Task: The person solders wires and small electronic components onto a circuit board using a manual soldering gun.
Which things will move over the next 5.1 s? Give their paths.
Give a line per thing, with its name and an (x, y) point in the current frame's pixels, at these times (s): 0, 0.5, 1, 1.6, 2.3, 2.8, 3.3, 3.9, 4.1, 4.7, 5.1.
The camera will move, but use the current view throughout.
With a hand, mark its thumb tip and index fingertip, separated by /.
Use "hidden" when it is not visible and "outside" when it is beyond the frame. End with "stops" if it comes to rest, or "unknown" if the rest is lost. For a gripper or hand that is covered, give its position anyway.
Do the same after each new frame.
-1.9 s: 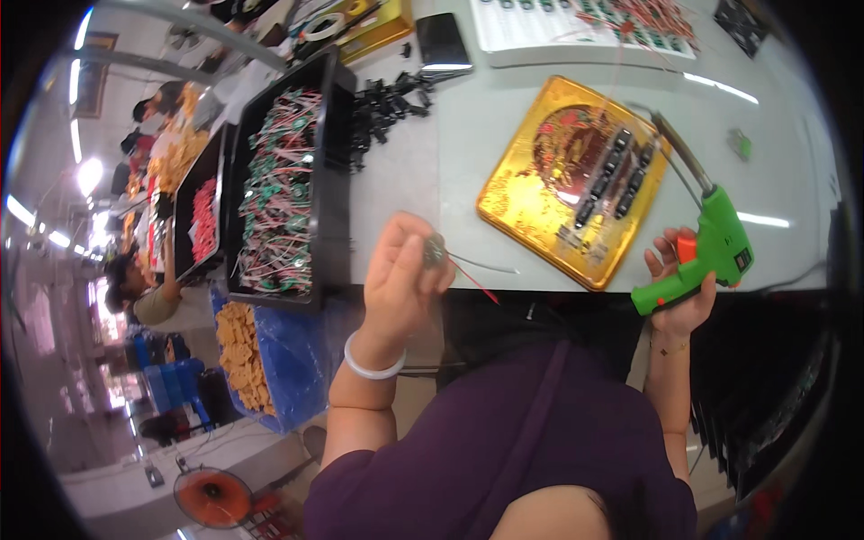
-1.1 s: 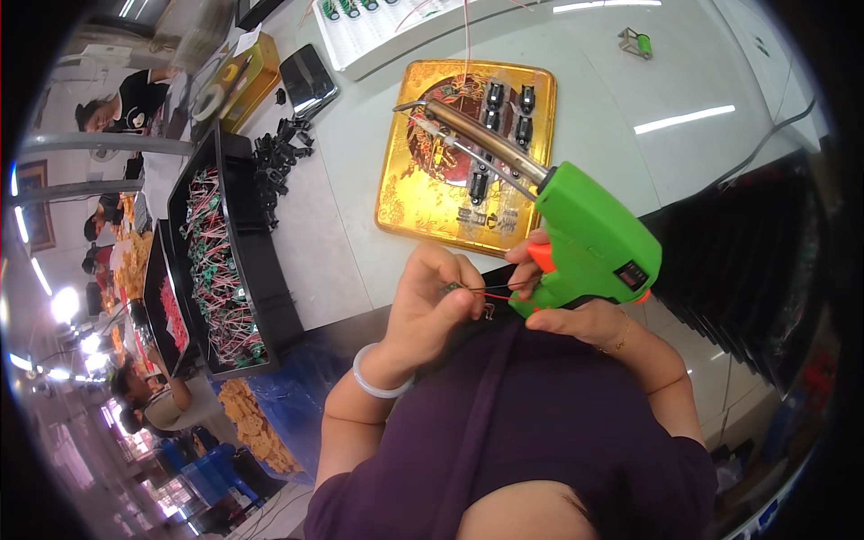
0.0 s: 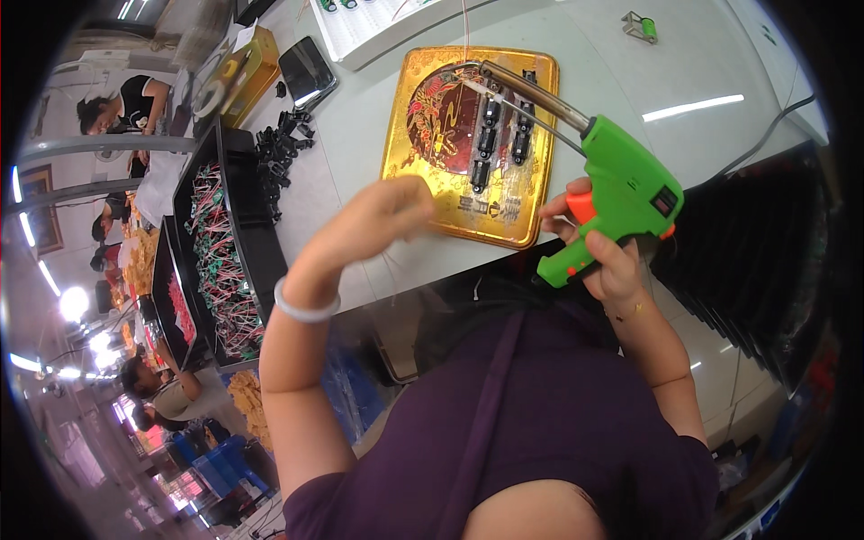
green soldering gun: (624, 175) (612, 162) (666, 234) (651, 241) (643, 231) (640, 228) (642, 230) (649, 231) (650, 232) (658, 226) (622, 173)
small green circuit board with wires: hidden (444, 180) (456, 206) (461, 216) (459, 216) (461, 217) (460, 216) (460, 216) (460, 217) (459, 216) (452, 213)
left hand: (430, 209)/(423, 216) (452, 173)/(447, 181) (481, 197)/(479, 197) (489, 198)/(483, 204) stops
right hand: (583, 239)/(565, 188) (593, 222)/(569, 175) (641, 285)/(621, 237) (650, 293)/(618, 259) (645, 281)/(617, 257) (642, 276)/(616, 258) (638, 276)/(618, 262) (659, 283)/(618, 249) (663, 281)/(621, 247) (672, 276)/(623, 242) (651, 231)/(584, 192)

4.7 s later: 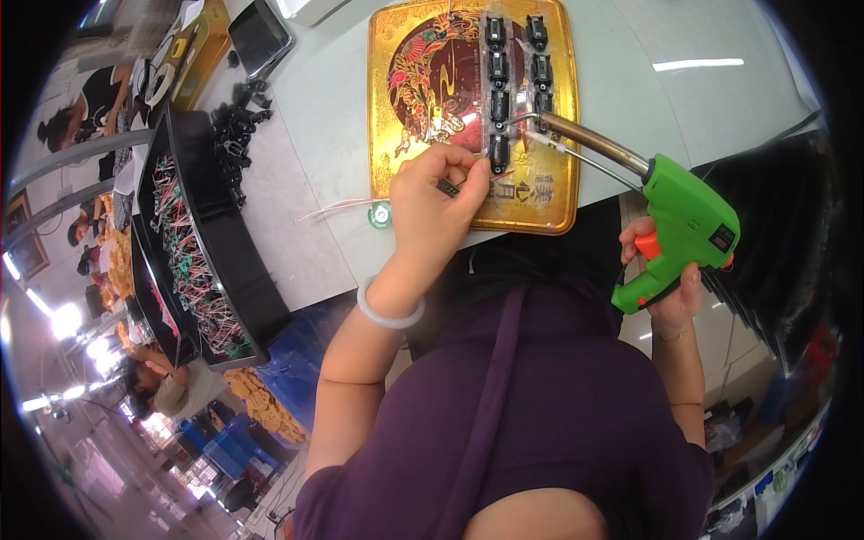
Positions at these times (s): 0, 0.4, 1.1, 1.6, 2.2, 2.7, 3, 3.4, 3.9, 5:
green soldering gun: (684, 207) (650, 143) (692, 206) (667, 201) (660, 201) (657, 206) (658, 206) (678, 180) (622, 122) (632, 122)
small green circuit board with wires: (447, 188) (438, 184) (423, 179) (425, 181) (426, 181) (426, 181) (427, 181) (425, 180) (423, 179) (282, 238)
black plastic battery holder: (499, 153) (499, 153) (499, 153) (499, 153) (499, 153) (499, 153) (499, 153) (499, 153) (499, 153) (304, 243)
left hand: (481, 168)/(473, 172) (479, 195)/(477, 184) (466, 201)/(462, 205) (469, 201)/(464, 212) (471, 199)/(465, 212) (471, 200)/(461, 217) (470, 199)/(461, 217) (470, 199)/(465, 210) (468, 198)/(462, 209) (255, 248)/(268, 233)
right hand: (698, 267)/(642, 219) (681, 216)/(603, 161) (712, 273)/(645, 222) (697, 256)/(637, 217) (686, 255)/(636, 223) (677, 261)/(637, 243) (679, 259)/(638, 255) (698, 239)/(631, 200) (662, 168)/(584, 147) (661, 162)/(603, 135)

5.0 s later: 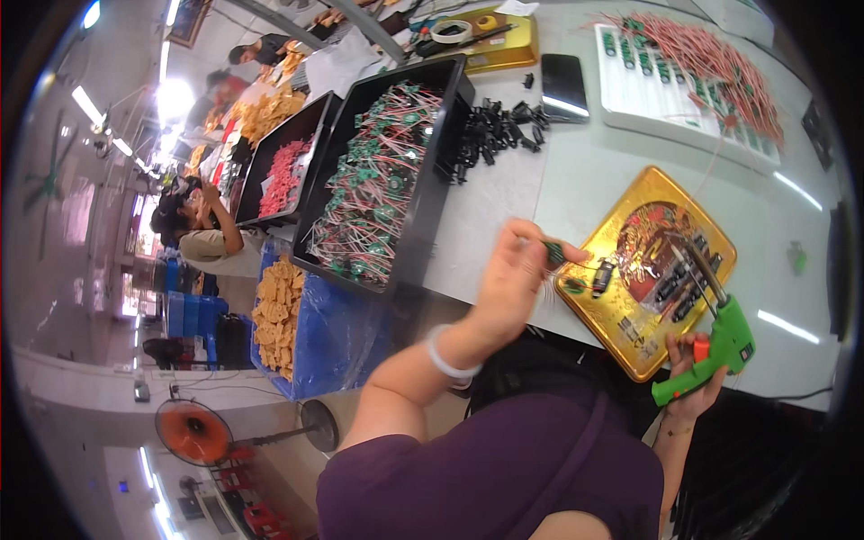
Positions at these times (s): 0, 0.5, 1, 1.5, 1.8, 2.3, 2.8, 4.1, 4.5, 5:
green soldering gun: (729, 337) (733, 333) (722, 343) (719, 346) (715, 342) (715, 345) (733, 354) (707, 378) (723, 362) (731, 375)
small green circuit board with wires: (553, 252) (341, 154) hidden hidden hidden hidden hidden hidden hidden hidden
small green circuit board with wires: hidden hidden hidden hidden (688, 53) outside (623, 350) (633, 382) (637, 397) (646, 384)
left hand: (531, 241)/(542, 240) (320, 154)/(335, 150) (418, 121)/(421, 114) (720, 118)/(717, 107) (684, 47)/(685, 40) outside (636, 329)/(636, 307) (622, 391)/(655, 372) (626, 409)/(662, 333) (645, 386)/(654, 362)
right hand: (728, 370)/(711, 335) (731, 365)/(709, 334) (715, 379)/(698, 342) (707, 381)/(697, 338) (705, 377)/(690, 338) (703, 378)/(694, 335) (683, 399)/(691, 339) (630, 386)/(669, 351) (633, 408)/(681, 343) (643, 391)/(685, 347)

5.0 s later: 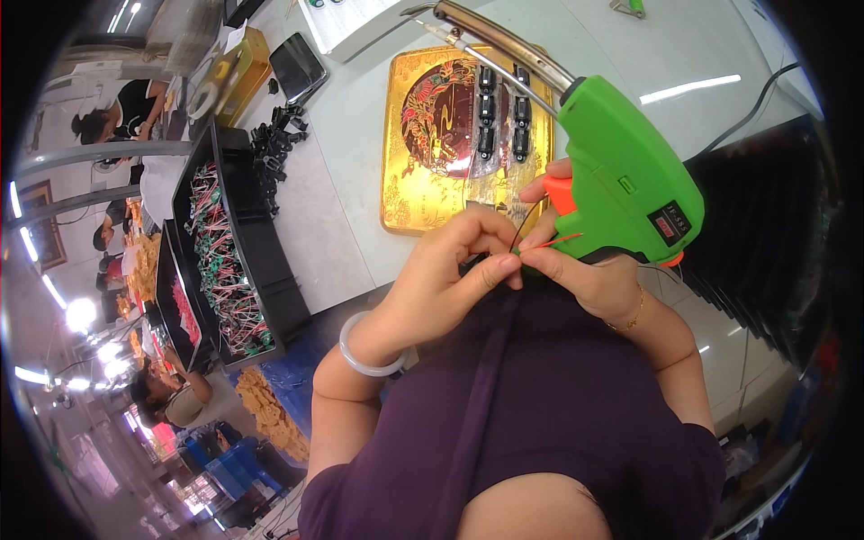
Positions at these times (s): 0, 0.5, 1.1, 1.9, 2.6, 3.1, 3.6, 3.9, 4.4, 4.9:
green soldering gun: (621, 165) (676, 148) (676, 197) (674, 204) (661, 204) (659, 200) (659, 198) (658, 198) (658, 199) (671, 198)
small green circuit board with wires: (516, 256) (376, 167) hidden hidden hidden hidden hidden hidden hidden hidden
left hand: (512, 261)/(504, 228) (385, 171)/(389, 170) (484, 150)/(480, 147) (497, 145)/(490, 147) (504, 154)/(497, 161) stops
right hand: (524, 265)/(530, 184) (633, 206)/(619, 148) (652, 245)/(632, 203) (655, 252)/(637, 210) (655, 248)/(627, 220) (655, 244)/(628, 229) (656, 242)/(630, 224) (654, 243)/(631, 225) (652, 241)/(630, 235) (680, 242)/(636, 218)

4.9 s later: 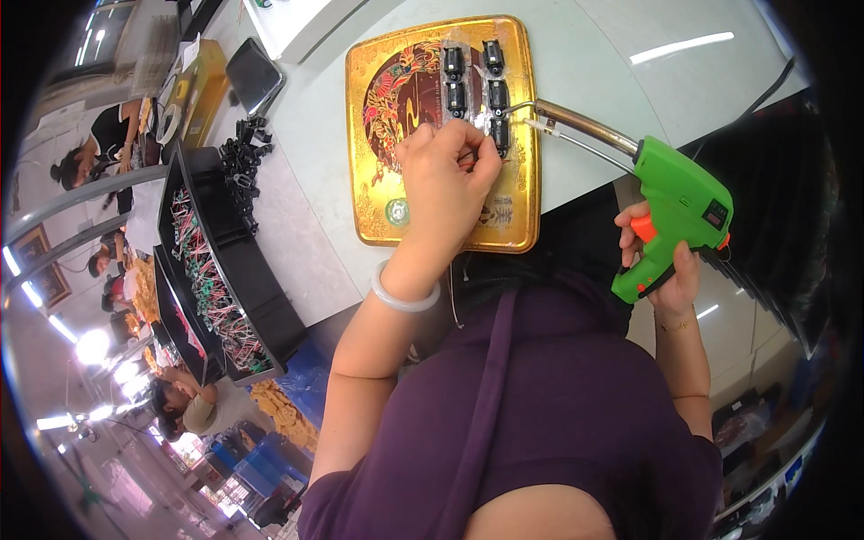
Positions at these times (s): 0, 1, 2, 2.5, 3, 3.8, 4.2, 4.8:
green soldering gun: (678, 189) (688, 185) (689, 168) (673, 161) (668, 159) (670, 171) (671, 174) (651, 101)
left hand: (486, 148)/(481, 156) (485, 168)/(478, 163) (480, 166)/(474, 172) (486, 162)/(481, 172) stops
right hand: (688, 241)/(637, 211) (696, 242)/(646, 191) (713, 225)/(652, 189) (704, 205)/(647, 184) (701, 204)/(645, 189) (691, 215)/(648, 211) (688, 225)/(645, 203) (683, 150)/(604, 117)

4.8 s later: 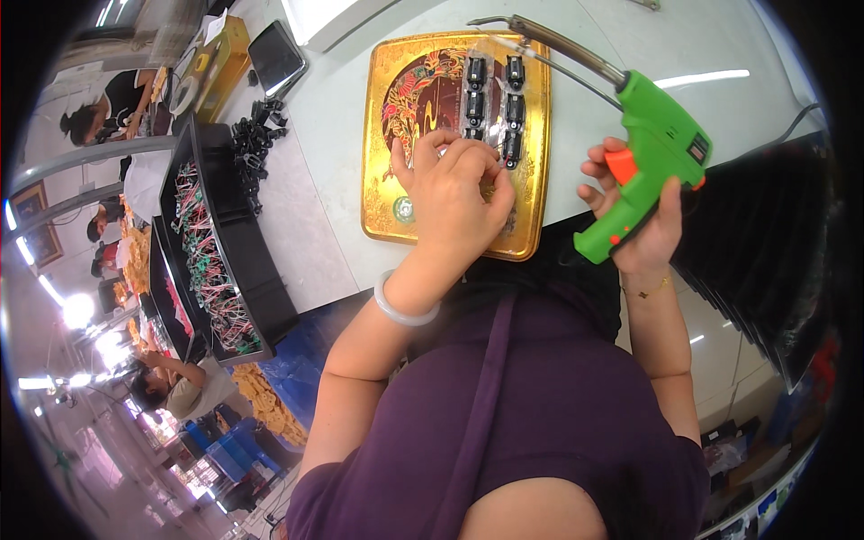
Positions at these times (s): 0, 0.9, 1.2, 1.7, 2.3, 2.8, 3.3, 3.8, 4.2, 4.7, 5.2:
green soldering gun: (660, 130) (628, 105) (630, 103) (638, 101) (631, 101) (642, 106) (628, 143) (688, 107) stops
gold tin lid tray: (456, 143) (456, 143) (456, 143) (456, 143) (456, 143) (456, 143) (473, 129) (461, 122) stops
small green circuit board with wires: (443, 151) (432, 168) (431, 167) (457, 220) (149, 327) hidden hidden hidden hidden hidden hidden
black plastic battery holder: (512, 147) (512, 147) (512, 147) (503, 211) hidden hidden hidden hidden hidden hidden hidden
left hand: (497, 171)/(490, 179) (469, 172)/(435, 149) (455, 167)/(430, 156) (460, 231)/(448, 218) (148, 335)/(144, 333) (199, 335)/(178, 333) (424, 187)/(385, 138) outside outside outside outside
right hand: (685, 179)/(613, 139) (649, 145)/(583, 123) (648, 146)/(586, 121) (658, 148)/(606, 120) (653, 144)/(593, 116) (668, 155)/(608, 124) (634, 195)/(580, 159) (691, 149)/(643, 111) stops

